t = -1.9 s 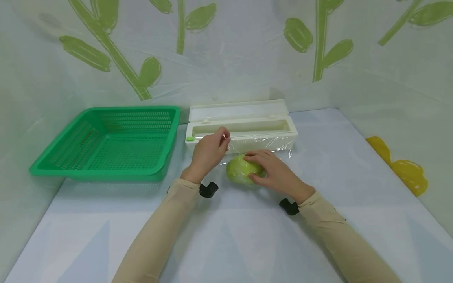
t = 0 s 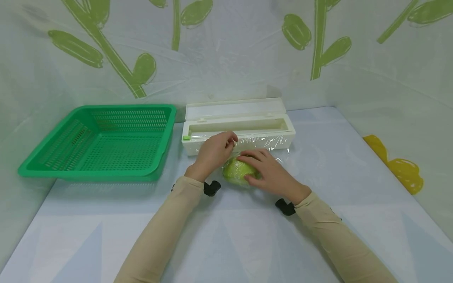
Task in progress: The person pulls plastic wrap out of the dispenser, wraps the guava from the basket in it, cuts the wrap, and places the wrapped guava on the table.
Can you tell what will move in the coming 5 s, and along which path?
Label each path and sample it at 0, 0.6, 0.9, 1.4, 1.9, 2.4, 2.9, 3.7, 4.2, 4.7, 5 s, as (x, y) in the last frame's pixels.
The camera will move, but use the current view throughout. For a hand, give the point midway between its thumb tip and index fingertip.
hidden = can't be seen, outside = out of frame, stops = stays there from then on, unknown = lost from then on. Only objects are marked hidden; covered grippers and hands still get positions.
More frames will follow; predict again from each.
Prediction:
green guava: (240, 171) (240, 171) (241, 169) (241, 169) (241, 168) (242, 168) (242, 168) (242, 166) (240, 161) stops
clear plastic wrap sheet: (247, 149) (244, 148) (242, 146) (241, 146) (241, 147) (242, 146) (241, 146) (241, 145) (240, 143) stops
left hand: (233, 143) (229, 145) (232, 152) (240, 159) (241, 157) (239, 156) (238, 156) (239, 158) (237, 157) (237, 156) (234, 154)

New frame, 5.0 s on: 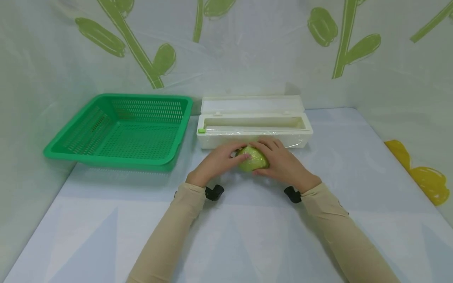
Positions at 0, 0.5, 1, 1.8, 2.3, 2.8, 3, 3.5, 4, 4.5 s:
left hand: (249, 150) (227, 142) (224, 155) (236, 145) (238, 148) (255, 153) (259, 155) stops
right hand: (251, 159) (251, 160) (251, 159) (251, 161) (251, 161) (251, 159) (252, 155) (254, 154) (268, 147) (290, 153)

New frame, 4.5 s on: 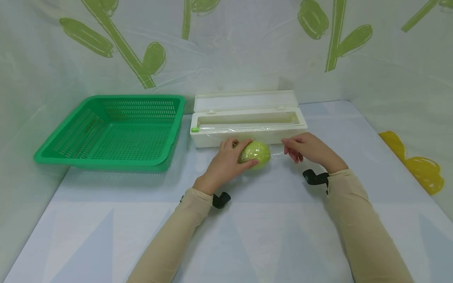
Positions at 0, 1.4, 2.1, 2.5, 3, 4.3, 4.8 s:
green guava: (254, 155) (254, 156) (254, 155) (254, 156) (253, 155) (245, 154) (244, 155)
left hand: (254, 151) (253, 151) (254, 151) (254, 151) (252, 149) (243, 147) (220, 131)
right hand: (284, 149) (277, 158) (268, 143) (262, 142) (258, 144) (240, 160) (242, 160)

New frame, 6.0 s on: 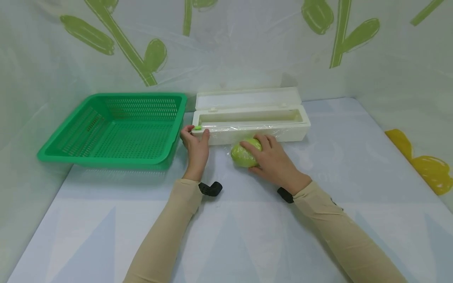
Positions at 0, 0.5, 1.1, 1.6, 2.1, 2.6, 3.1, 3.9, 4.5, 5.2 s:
small green slide cutter: (198, 127) (201, 127) (206, 127) (207, 126) (208, 127) (210, 127) (211, 127) (215, 127) (222, 126) (227, 126)
left hand: (198, 127) (199, 127) (202, 126) (204, 128) (205, 128) (206, 127) (206, 127) (209, 128) (211, 128) (215, 128)

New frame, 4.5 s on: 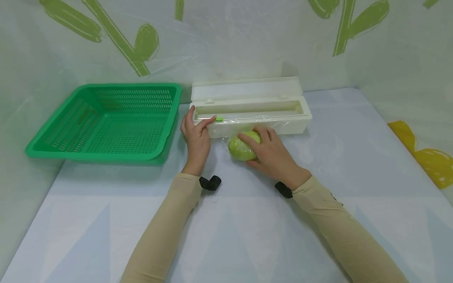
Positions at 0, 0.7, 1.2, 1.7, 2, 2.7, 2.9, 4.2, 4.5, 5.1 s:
small green slide cutter: (219, 119) (225, 119) (225, 119) (226, 119) (227, 119) (228, 119) (231, 118) hidden (240, 118) (242, 118)
left hand: (208, 121) (212, 121) (212, 117) (217, 120) (222, 120) stops

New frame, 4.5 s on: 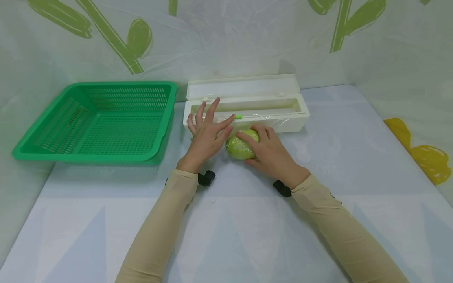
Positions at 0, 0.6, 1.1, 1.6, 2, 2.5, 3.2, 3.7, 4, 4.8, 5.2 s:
clear plastic wrap sheet: (251, 123) (251, 124) (251, 123) (251, 123) (251, 122) (252, 122) (251, 121) (251, 122) (252, 124) (244, 139) (241, 142)
left hand: (233, 121) (233, 120) (233, 119) (230, 119) (217, 112) (241, 134) (246, 141) stops
right hand: (240, 149) (240, 149) (239, 149) (240, 149) (240, 148) (241, 148) (241, 145) (248, 135) (256, 122) (240, 125) (238, 128)

